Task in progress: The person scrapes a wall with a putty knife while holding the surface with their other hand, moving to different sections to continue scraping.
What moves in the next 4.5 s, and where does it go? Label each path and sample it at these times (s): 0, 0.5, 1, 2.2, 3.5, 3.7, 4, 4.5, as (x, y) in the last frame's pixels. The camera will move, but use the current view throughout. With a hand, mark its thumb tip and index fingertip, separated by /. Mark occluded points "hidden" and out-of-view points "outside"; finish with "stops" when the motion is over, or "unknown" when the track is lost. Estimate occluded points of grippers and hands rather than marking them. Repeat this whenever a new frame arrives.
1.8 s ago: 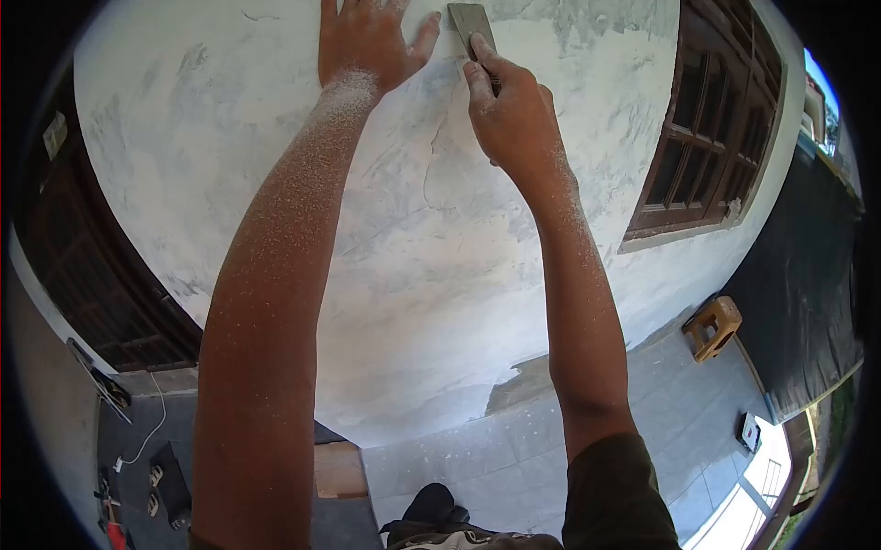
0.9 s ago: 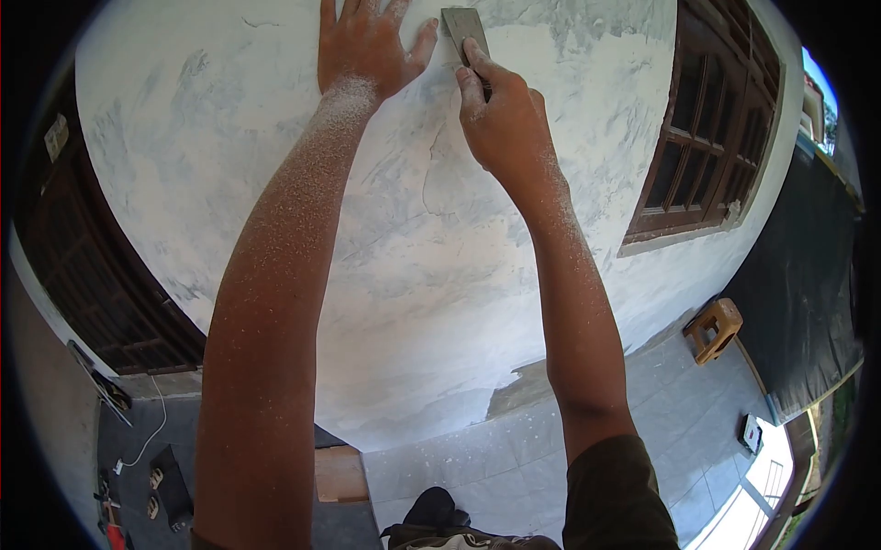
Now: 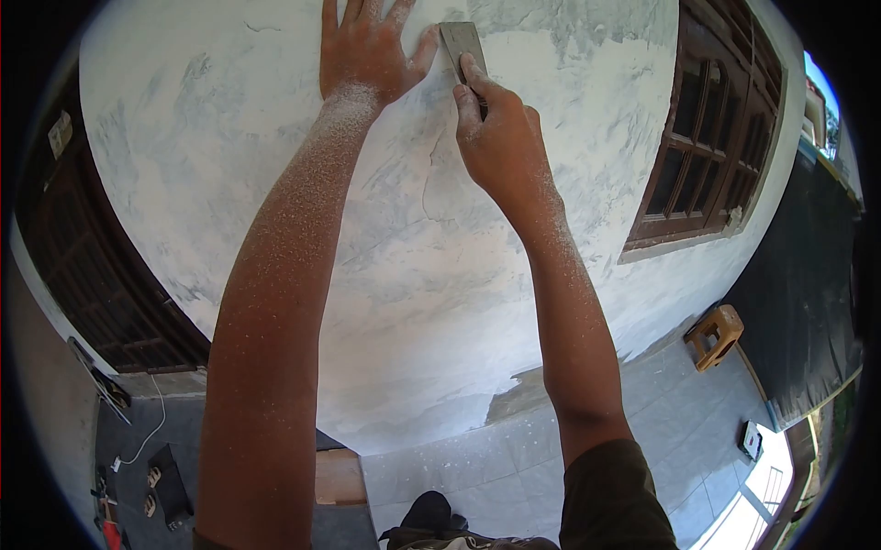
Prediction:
metal putty knife with dark handle: (464, 54) (468, 51) (469, 33) (468, 50) (472, 46) (473, 65) (467, 50) (461, 47)

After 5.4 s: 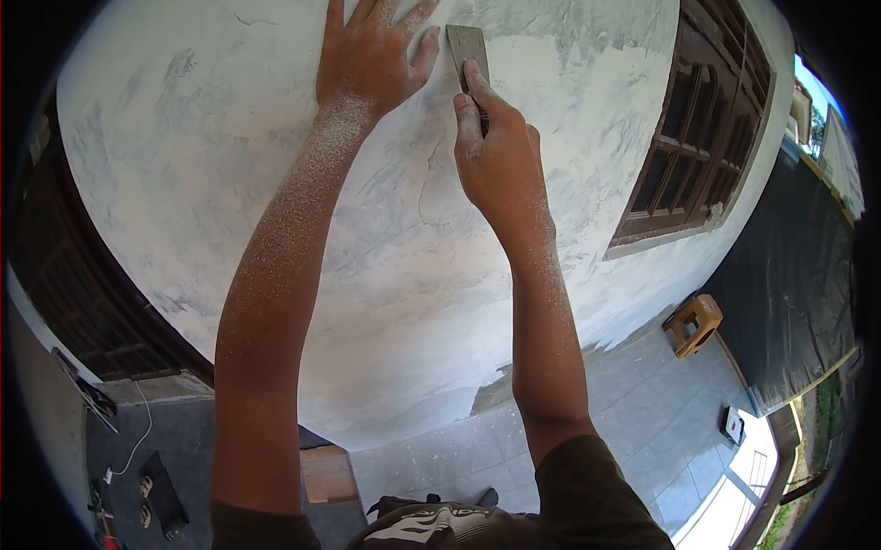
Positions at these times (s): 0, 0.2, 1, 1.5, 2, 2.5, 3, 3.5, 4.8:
metal putty knife with dark handle: (468, 58) (471, 31) (470, 52) (472, 34) (469, 44) (469, 52) (472, 30) (473, 47) (472, 36)
right hand: (464, 99)/(470, 76) (468, 77)/(475, 53) (470, 90)/(474, 66) (471, 78)/(474, 56) (469, 84)/(476, 55) (469, 92)/(475, 66) (472, 78)/(475, 55) (474, 90)/(479, 67) (473, 82)/(479, 57)

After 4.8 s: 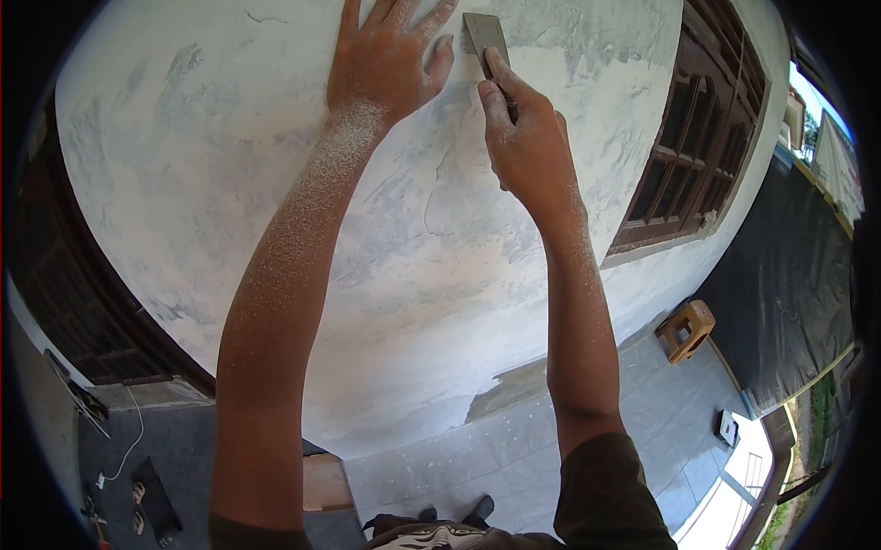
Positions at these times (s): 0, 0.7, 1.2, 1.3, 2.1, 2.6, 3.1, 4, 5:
right hand: (488, 92)/(492, 67) (485, 97)/(486, 75) (483, 85)/(486, 63) (484, 87)/(488, 65) (486, 86)/(488, 62) (482, 92)/(489, 66) (484, 79)/(486, 59) (479, 70)/(489, 43) (483, 85)/(485, 65)

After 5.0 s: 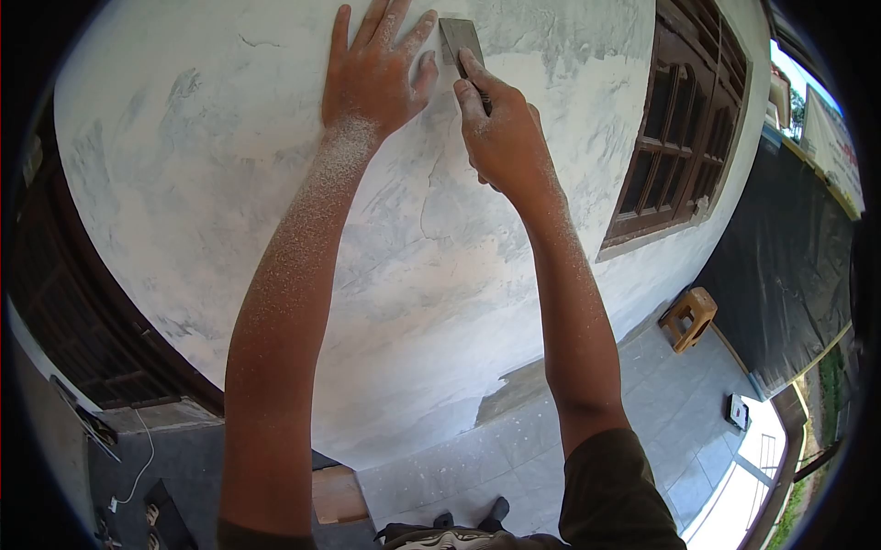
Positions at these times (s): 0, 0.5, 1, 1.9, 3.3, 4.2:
right hand: (464, 94)/(465, 74) (465, 89)/(466, 70) (455, 92)/(466, 57) (464, 84)/(473, 55) (461, 90)/(468, 62) (459, 85)/(466, 57)

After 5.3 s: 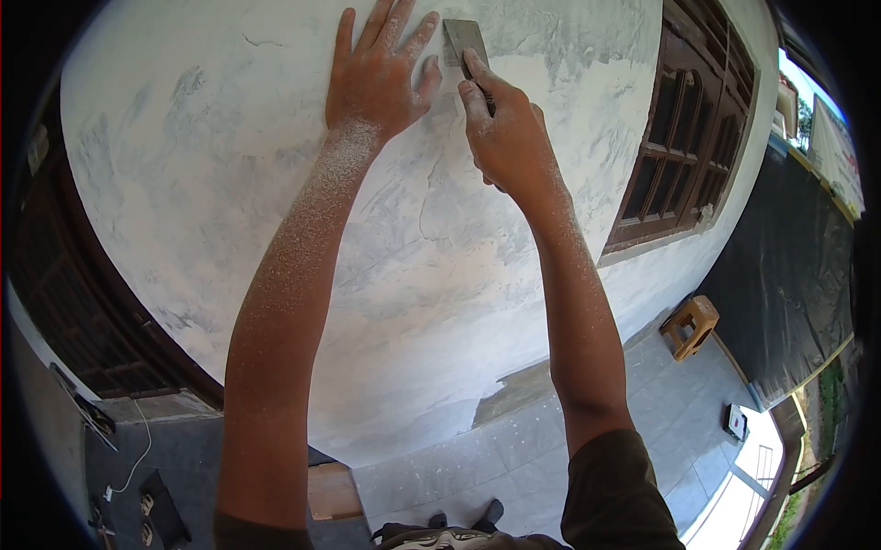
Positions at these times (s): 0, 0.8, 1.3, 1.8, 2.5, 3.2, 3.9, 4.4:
metal putty knife with dark handle: (467, 49) (469, 33) (466, 51) (469, 38) (468, 55) (468, 33) (467, 31) (469, 47)
right hand: (471, 86)/(472, 66) (472, 78)/(474, 61) (467, 87)/(469, 63) (470, 73)/(473, 47) (472, 90)/(473, 68) (465, 67)/(473, 43) (470, 69)/(475, 49) (465, 82)/(473, 55)

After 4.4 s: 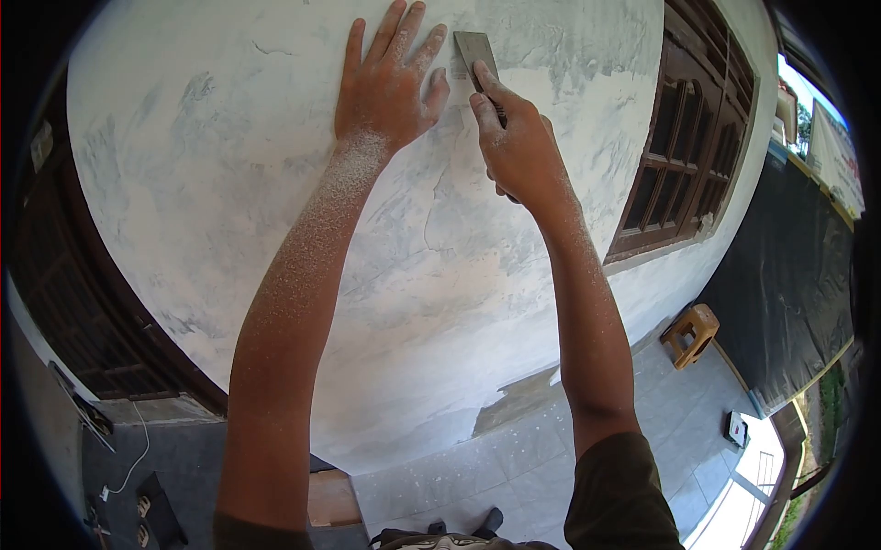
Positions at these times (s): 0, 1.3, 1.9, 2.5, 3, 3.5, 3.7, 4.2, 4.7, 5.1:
metal putty knife with dark handle: (476, 60) (477, 43) (472, 48) (472, 60) (471, 60) (472, 36) (471, 67) (472, 54) (473, 96) (471, 94)
right hand: (472, 95)/(479, 68) (476, 79)/(479, 59) (474, 90)/(473, 70) (467, 99)/(475, 70) (468, 99)/(475, 68) (467, 74)/(476, 46) (474, 107)/(473, 82) (475, 99)/(477, 75) (472, 133)/(476, 101) (465, 136)/(472, 107)

